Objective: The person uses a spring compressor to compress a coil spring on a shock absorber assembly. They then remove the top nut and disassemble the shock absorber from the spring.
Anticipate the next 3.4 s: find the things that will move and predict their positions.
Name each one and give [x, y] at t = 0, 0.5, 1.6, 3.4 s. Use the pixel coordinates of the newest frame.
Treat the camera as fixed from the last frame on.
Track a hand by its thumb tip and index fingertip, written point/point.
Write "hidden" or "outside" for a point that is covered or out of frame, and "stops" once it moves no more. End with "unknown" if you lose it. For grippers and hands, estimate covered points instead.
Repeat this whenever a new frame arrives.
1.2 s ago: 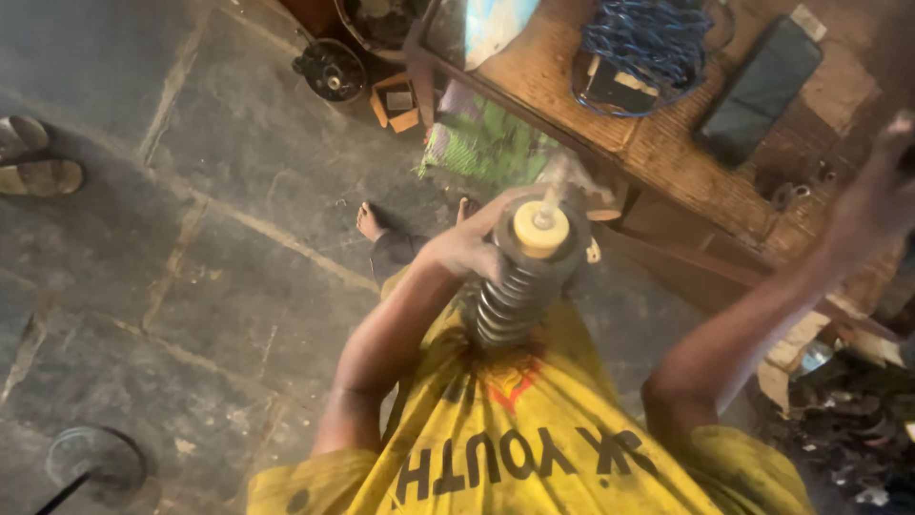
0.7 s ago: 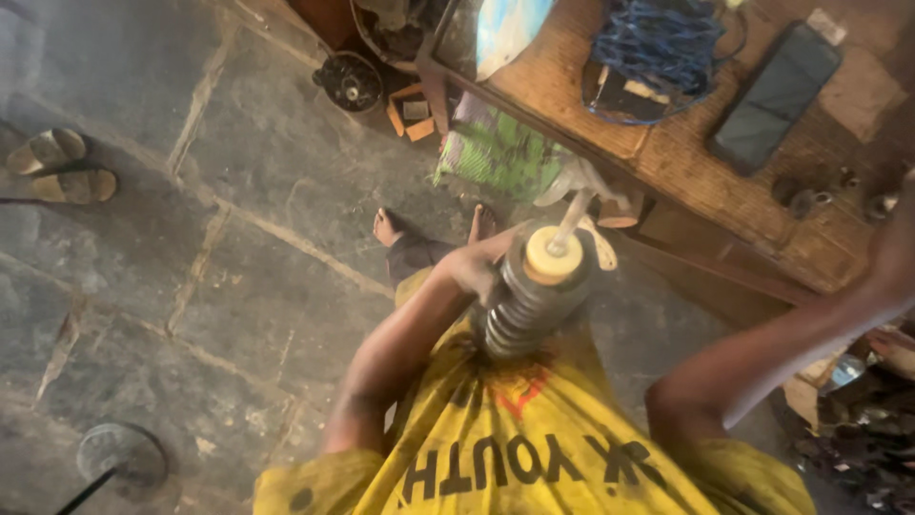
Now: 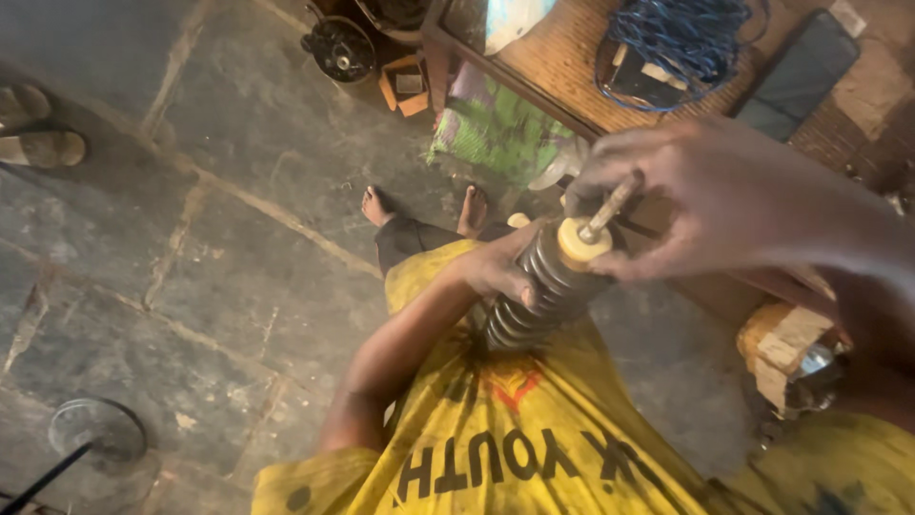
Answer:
black coil spring: [540, 290] [526, 281] [183, 45] hidden
shock absorber damper with steel rod: [558, 272] [534, 260] [479, 237] [691, 293]
yellow rubber bump stop: [582, 242] [548, 214] [408, 175] [791, 237]
left hand: [530, 299]/[600, 243] [505, 277]/[557, 196] [17, 30]/outside [763, 108]/[760, 90]
right hand: [606, 274]/[582, 189] [622, 228]/[607, 152] [512, 302]/[505, 259] [608, 308]/[629, 300]

